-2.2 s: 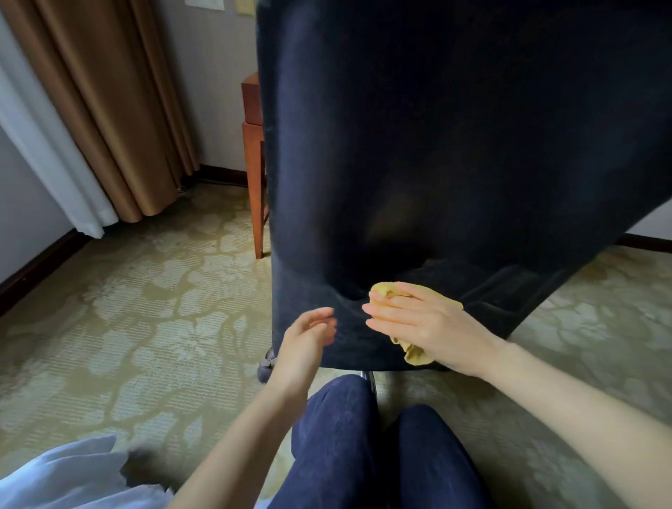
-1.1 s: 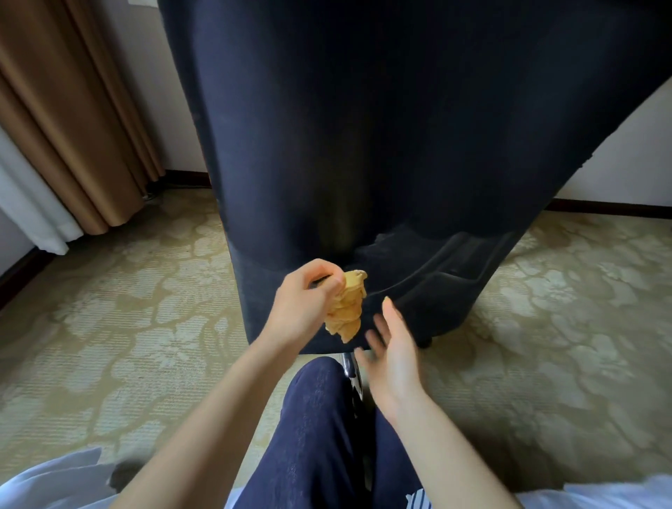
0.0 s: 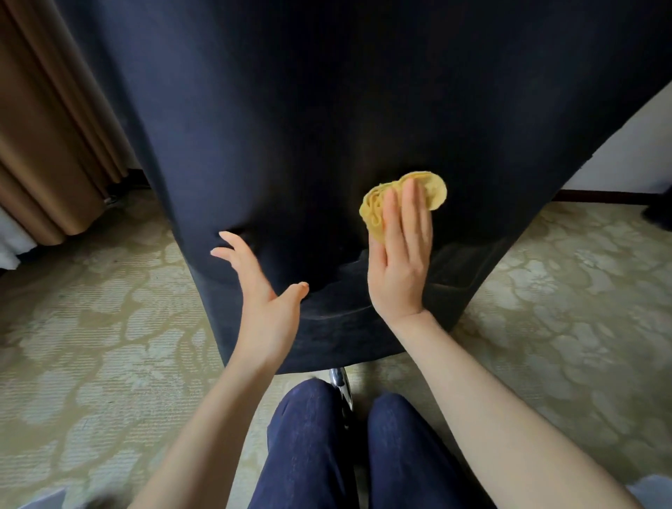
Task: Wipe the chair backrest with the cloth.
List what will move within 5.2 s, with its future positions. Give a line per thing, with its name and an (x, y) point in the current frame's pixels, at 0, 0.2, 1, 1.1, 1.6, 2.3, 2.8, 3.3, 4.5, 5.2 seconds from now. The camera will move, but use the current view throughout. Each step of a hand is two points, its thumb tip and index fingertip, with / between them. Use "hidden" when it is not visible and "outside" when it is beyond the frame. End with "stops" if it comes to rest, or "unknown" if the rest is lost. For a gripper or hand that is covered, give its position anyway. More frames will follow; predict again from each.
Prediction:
yellow cloth: (401, 199) (323, 227) (307, 205) (291, 198) (310, 297) (273, 183) (214, 246) (299, 288) (318, 288) (340, 208)
black leather swivel chair: (352, 147) (343, 154) (339, 138) (339, 135) (337, 152) (325, 149) (324, 168) (338, 168) (338, 177) (347, 157)
left hand: (298, 276)/(227, 225) (275, 280)/(215, 217) (220, 256)/(171, 197) (224, 263)/(178, 201) (230, 327)/(229, 281) (236, 324)/(253, 311) (204, 319)/(225, 311) (230, 295)/(245, 285) (277, 293)/(237, 231) (297, 277)/(238, 256)
right hand: (378, 219)/(395, 186) (326, 239)/(304, 223) (319, 217)/(293, 212) (300, 211)/(276, 207) (327, 314)/(312, 309) (274, 203)/(265, 207) (241, 276)/(217, 269) (329, 302)/(307, 298) (328, 303)/(314, 300) (343, 229)/(318, 227)

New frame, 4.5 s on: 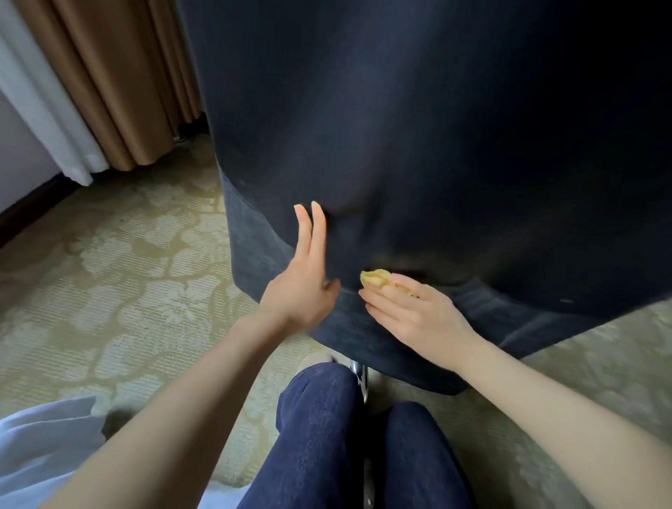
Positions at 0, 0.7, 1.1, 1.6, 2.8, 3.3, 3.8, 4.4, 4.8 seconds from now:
yellow cloth: (380, 281) (450, 201) (405, 228) (450, 320) (457, 339) (583, 270) (446, 239) (441, 348) (546, 252)
black leather swivel chair: (430, 163) (458, 143) (434, 157) (437, 156) (450, 158) (462, 146) (460, 169) (432, 190) (454, 189)
left hand: (337, 276)/(313, 199) (367, 267)/(307, 227) (361, 215)/(307, 220) (360, 218)/(312, 221) (415, 236)/(330, 206) (417, 245)/(331, 201) (405, 250)/(336, 197) (368, 288)/(346, 209) (387, 314)/(379, 231)
right hand: (387, 301)/(372, 293) (447, 228)/(415, 218) (404, 256)/(389, 245) (467, 333)/(442, 321) (465, 355)/(449, 342) (581, 298)/(552, 294) (441, 267)/(427, 257) (451, 365)/(438, 356) (547, 272)/(528, 276)

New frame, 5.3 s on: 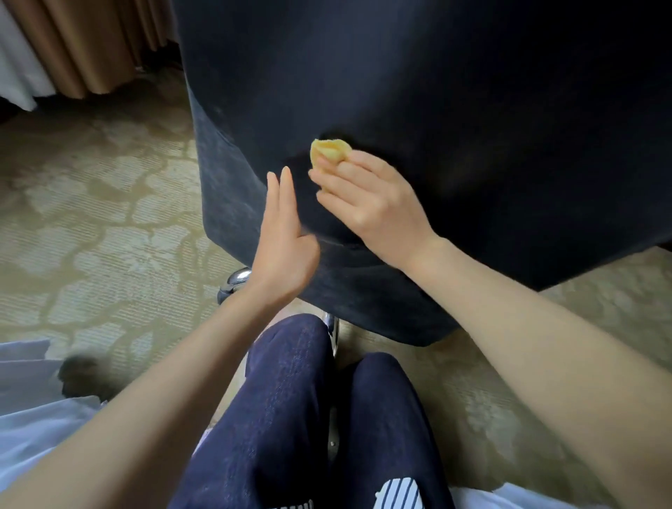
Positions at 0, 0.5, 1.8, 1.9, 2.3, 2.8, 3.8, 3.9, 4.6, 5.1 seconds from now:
yellow cloth: (330, 156) (387, 275) (306, 242) (321, 254) (332, 210) (216, 101) (281, 122) (256, 85) (232, 241) (331, 216)
black leather swivel chair: (415, 136) (404, 138) (378, 138) (381, 134) (392, 110) (345, 98) (395, 89) (392, 95) (359, 135) (394, 126)
left hand: (296, 235)/(281, 165) (312, 214)/(272, 151) (227, 201)/(183, 149) (223, 190)/(179, 137) (217, 190)/(205, 128) (189, 209)/(198, 133) (209, 261)/(229, 186) (208, 263)/(233, 192) (206, 247)/(218, 205) (260, 241)/(244, 185)
right hand: (332, 180)/(329, 188) (406, 292)/(397, 289) (318, 258)/(314, 255) (335, 268)/(332, 270) (341, 226)/(342, 231) (217, 126)/(227, 140) (286, 150)/(286, 154) (257, 119)/(256, 128) (245, 258)/(244, 258) (341, 231)/(346, 237)

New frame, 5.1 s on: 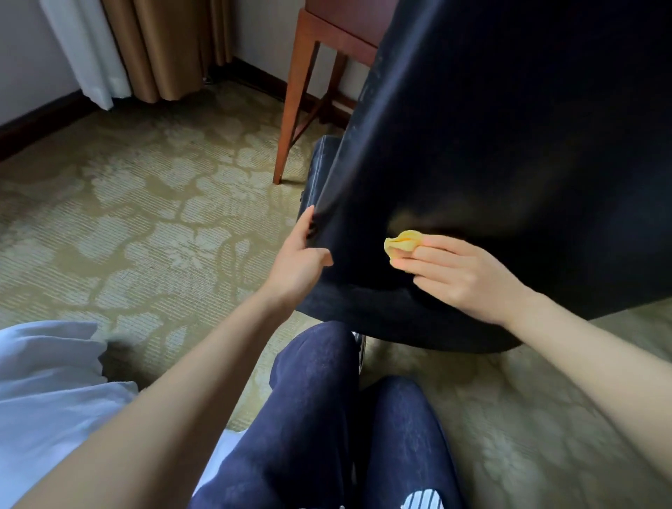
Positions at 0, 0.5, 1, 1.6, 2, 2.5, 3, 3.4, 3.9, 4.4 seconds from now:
yellow cloth: (404, 246) (383, 170) (336, 267) (434, 246) (374, 261) (348, 364) (397, 382) (365, 392) (367, 335) (291, 188)
black leather swivel chair: (494, 173) (486, 180) (435, 195) (520, 167) (587, 174) stops
left hand: (333, 261)/(321, 206) (300, 219)/(314, 210) (286, 218)/(302, 205) (338, 264)/(317, 239) (359, 271)/(386, 272) (369, 318)/(365, 331) (355, 338)/(370, 352) (354, 324)/(379, 332) (345, 305)/(353, 308) (255, 270)/(255, 252)
right hand: (414, 262)/(415, 267) (378, 198)/(374, 212) (350, 290)/(341, 281) (460, 267)/(430, 277) (390, 294)/(352, 268) (373, 357)/(358, 317) (425, 382)/(467, 348) (322, 428)/(380, 366) (365, 345)/(382, 326) (305, 197)/(299, 210)

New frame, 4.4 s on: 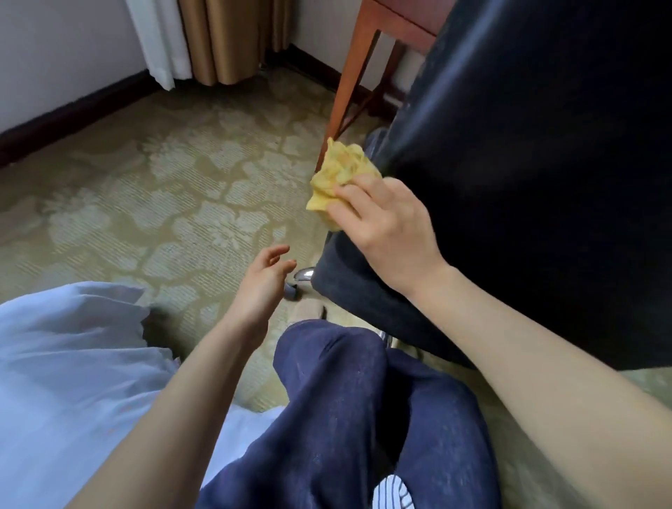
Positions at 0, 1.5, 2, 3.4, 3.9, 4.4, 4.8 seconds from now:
yellow cloth: (340, 180) (398, 252) (315, 241) (304, 217) (343, 285) (392, 244) (324, 206)
black leather swivel chair: (520, 189) (513, 209) (440, 196) (386, 209) (409, 200) (459, 206) (426, 212)
left hand: (294, 259)/(295, 241) (328, 242)/(359, 178) (297, 204)/(343, 141) (248, 250)/(258, 196) (290, 242)/(311, 185) (295, 246)/(320, 192) (252, 236)/(282, 185)
right hand: (354, 190)/(345, 203) (419, 252)/(397, 238) (330, 261)/(319, 239) (301, 222)/(307, 210) (369, 303)/(361, 288) (410, 247)/(396, 234) (330, 217)/(333, 210)

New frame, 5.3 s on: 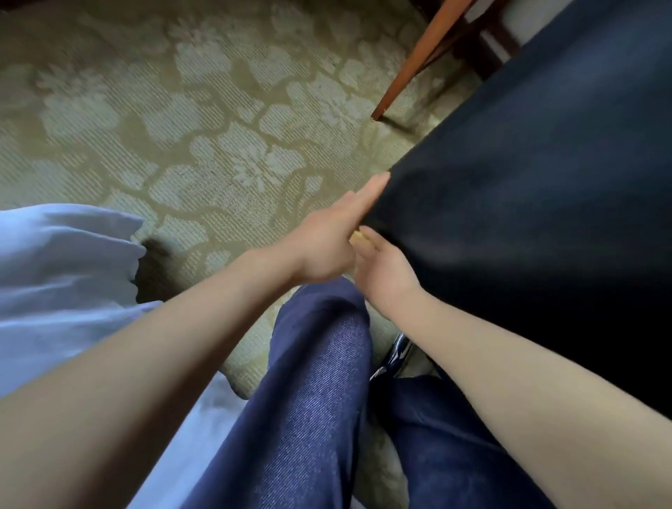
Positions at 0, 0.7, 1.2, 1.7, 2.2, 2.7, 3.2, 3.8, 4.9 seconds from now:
yellow cloth: (358, 237) (584, 384) (482, 337) (425, 353) outside (590, 408) (435, 381) outside (499, 445)
black leather swivel chair: (546, 226) outside outside (616, 279) outside outside (613, 294) outside outside
left hand: (337, 242)/(386, 170) (451, 325)/(498, 217) (456, 326)/(498, 229) (445, 319)/(497, 220) (483, 376)/(605, 294) (491, 376)/(617, 380) (485, 370)/(605, 369) (470, 384)/(593, 365) (466, 404)/(557, 354)
right hand: (362, 280)/(348, 254) (623, 416)/(583, 373) (504, 368)/(497, 337) (449, 389)/(428, 364) outside (612, 442)/(602, 410) (459, 416)/(439, 389) outside (506, 469)/(510, 429)

